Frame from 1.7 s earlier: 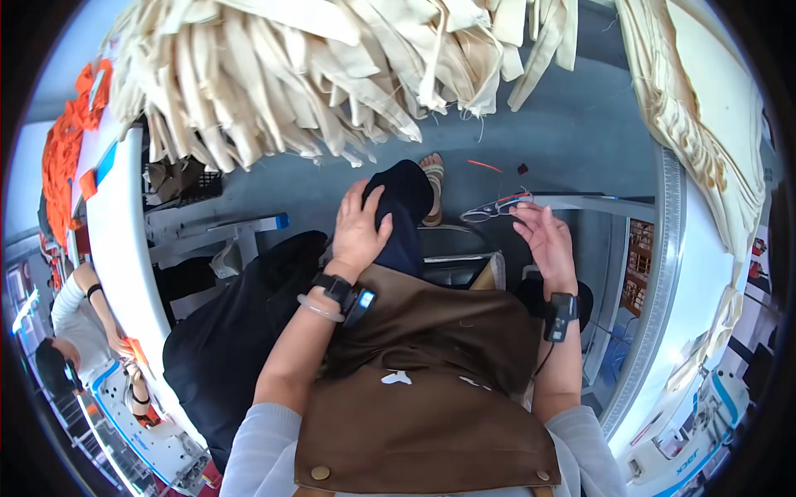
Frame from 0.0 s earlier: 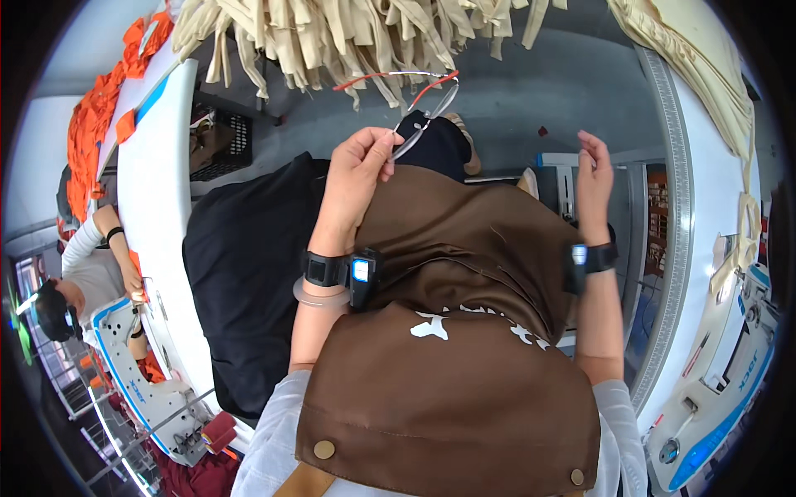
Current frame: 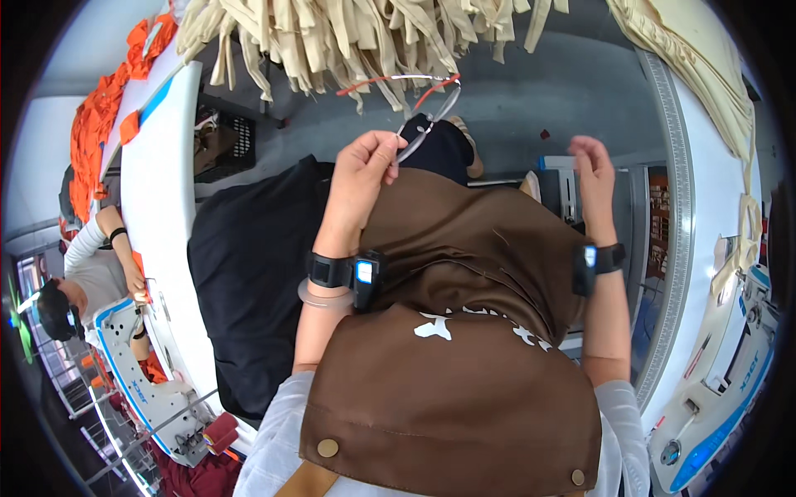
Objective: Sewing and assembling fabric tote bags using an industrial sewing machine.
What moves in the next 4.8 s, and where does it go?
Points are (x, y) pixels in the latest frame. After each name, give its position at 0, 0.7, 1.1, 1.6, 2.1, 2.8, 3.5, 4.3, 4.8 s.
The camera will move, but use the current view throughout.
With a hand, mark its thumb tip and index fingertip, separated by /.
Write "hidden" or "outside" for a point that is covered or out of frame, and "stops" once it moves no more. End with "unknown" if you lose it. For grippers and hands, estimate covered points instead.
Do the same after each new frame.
red-armed eyeglasses: (423, 108) (428, 145) (476, 237) (452, 153) (438, 54) outside outside (413, 1) (426, 8)
white and tan patterned seat cushion: hidden hidden hidden hidden hidden (429, 307) (454, 306) (371, 248) (359, 294)
left hand: (381, 132)/(393, 139) (386, 161)/(392, 167) (443, 230)/(440, 227) (418, 149)/(416, 151) (373, 112)/(373, 108) (456, 287)/(446, 300) (501, 309)/(508, 324) (393, 244)/(375, 255) (379, 143)/(385, 147)
right hand: (569, 146)/(564, 134) (511, 205)/(501, 206) (502, 214)/(489, 225) (472, 129)/(470, 144) (453, 35)/(461, 51) outside (393, 19)/(414, 21) outside outside

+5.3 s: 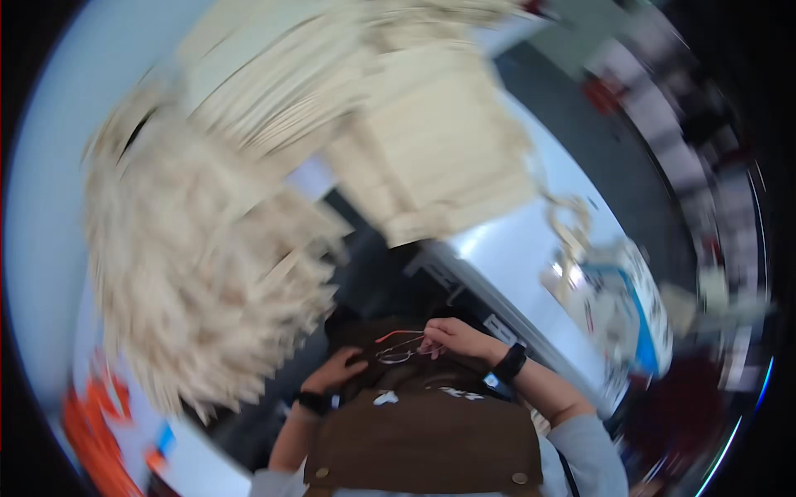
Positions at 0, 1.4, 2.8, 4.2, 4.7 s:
red-armed eyeglasses: (405, 348) (465, 316) hidden (470, 247) (470, 247)
left hand: (354, 359)/(352, 345) (499, 318)/(500, 305) (553, 286)/(557, 284) (535, 307)/(542, 309) (555, 375)/(559, 377)
right hand: (416, 323)/(417, 336) (517, 401)/(513, 398) (527, 421)/(529, 411) (543, 477)/(550, 485) (559, 491)/outside

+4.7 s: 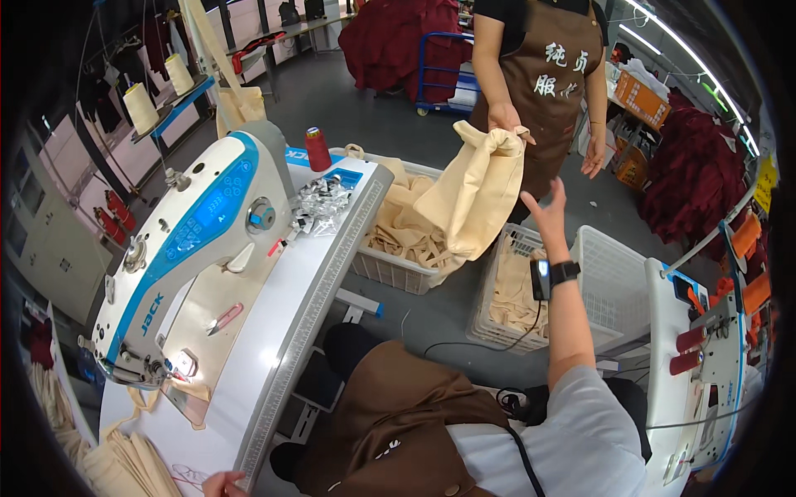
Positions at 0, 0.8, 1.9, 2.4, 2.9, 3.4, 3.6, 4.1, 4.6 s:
cream canvas tote bag: (479, 189) (434, 361) (443, 341) (444, 333) (413, 322) (404, 313) (398, 311) (405, 303) (426, 316)
left hand: (235, 431)/(234, 422) (424, 351)/(415, 322) (437, 341)/(420, 314) (431, 348)/(413, 316) (387, 318)/(360, 289) (392, 300)/(373, 270) (386, 303)/(376, 280) (367, 304)/(369, 306) (375, 300)/(383, 300)
right hand: (516, 188)/(549, 173) (435, 320)/(421, 313) (448, 305)/(433, 299) (439, 287)/(417, 293) (426, 267)/(408, 271) (427, 284)/(416, 276) (423, 281)/(420, 272) (436, 286)/(432, 284) (416, 259)/(414, 271)

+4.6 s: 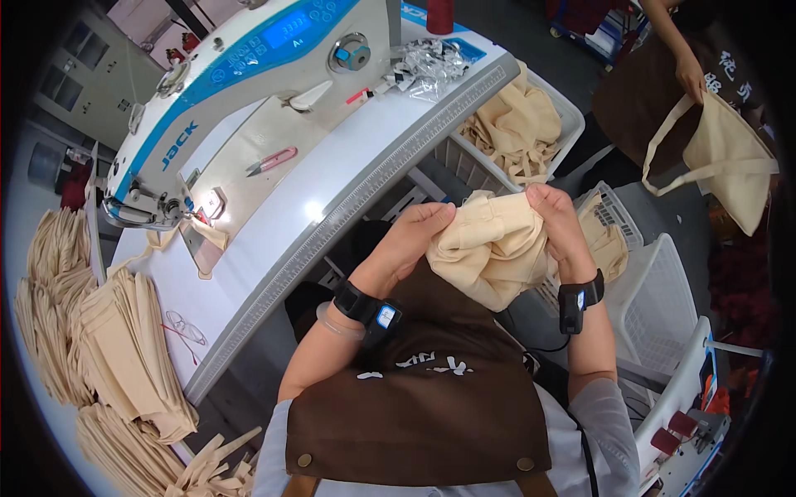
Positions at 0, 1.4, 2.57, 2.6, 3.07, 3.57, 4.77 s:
red-armed eyeglasses: (184, 332) (184, 332) (184, 332) (184, 332) (184, 332) (184, 332) (351, 252)
cream canvas tote bag: (491, 246) (175, 412) hidden hidden (87, 252) (89, 306) (165, 250)
left hand: (453, 213)/(461, 215) (113, 434)/(105, 411) unknown
right hand: (518, 184)/(510, 196) (241, 310)/(232, 287) (230, 330)/(227, 333) (229, 332)/(226, 336) (238, 308)/(237, 306) (187, 341)/(173, 335) (358, 245)/(364, 255)

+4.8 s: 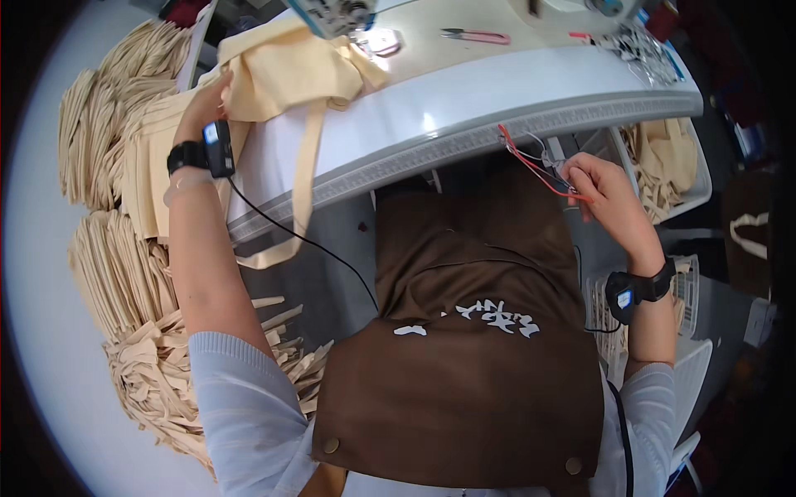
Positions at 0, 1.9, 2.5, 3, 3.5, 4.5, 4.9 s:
red-armed eyeglasses: (544, 164) (675, 191) (748, 187) hidden hidden hidden hidden
cream canvas tote bag: (289, 72) (327, 45) stops
left hand: (222, 69)/(224, 75) (630, 145)/(617, 161) (728, 140)/(716, 141) unknown
right hand: (563, 162)/(558, 175) (656, 178)/(658, 168) (733, 200)/(732, 198) unknown

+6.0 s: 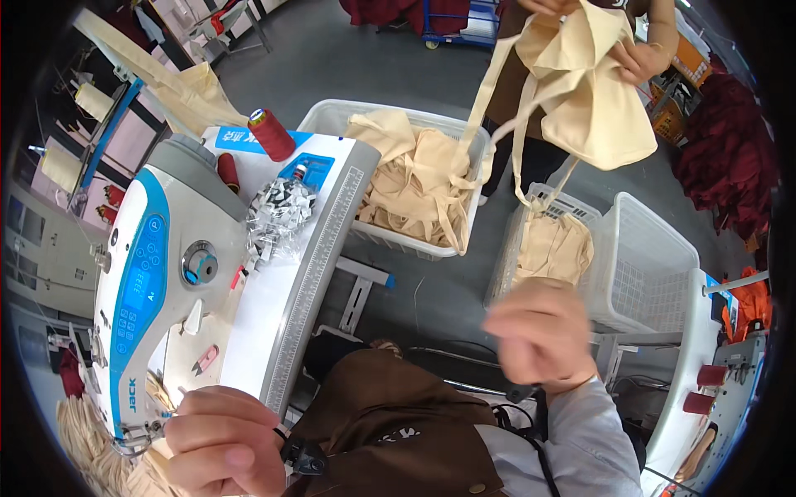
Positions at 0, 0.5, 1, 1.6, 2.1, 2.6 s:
left hand: (222, 449)/(223, 439) (270, 480)/(284, 484) outside outside (257, 493)/(260, 492) (250, 463)/(254, 462)
right hand: (487, 324)/(471, 316) (369, 344)/(367, 352) (330, 464)/(311, 474) unknown

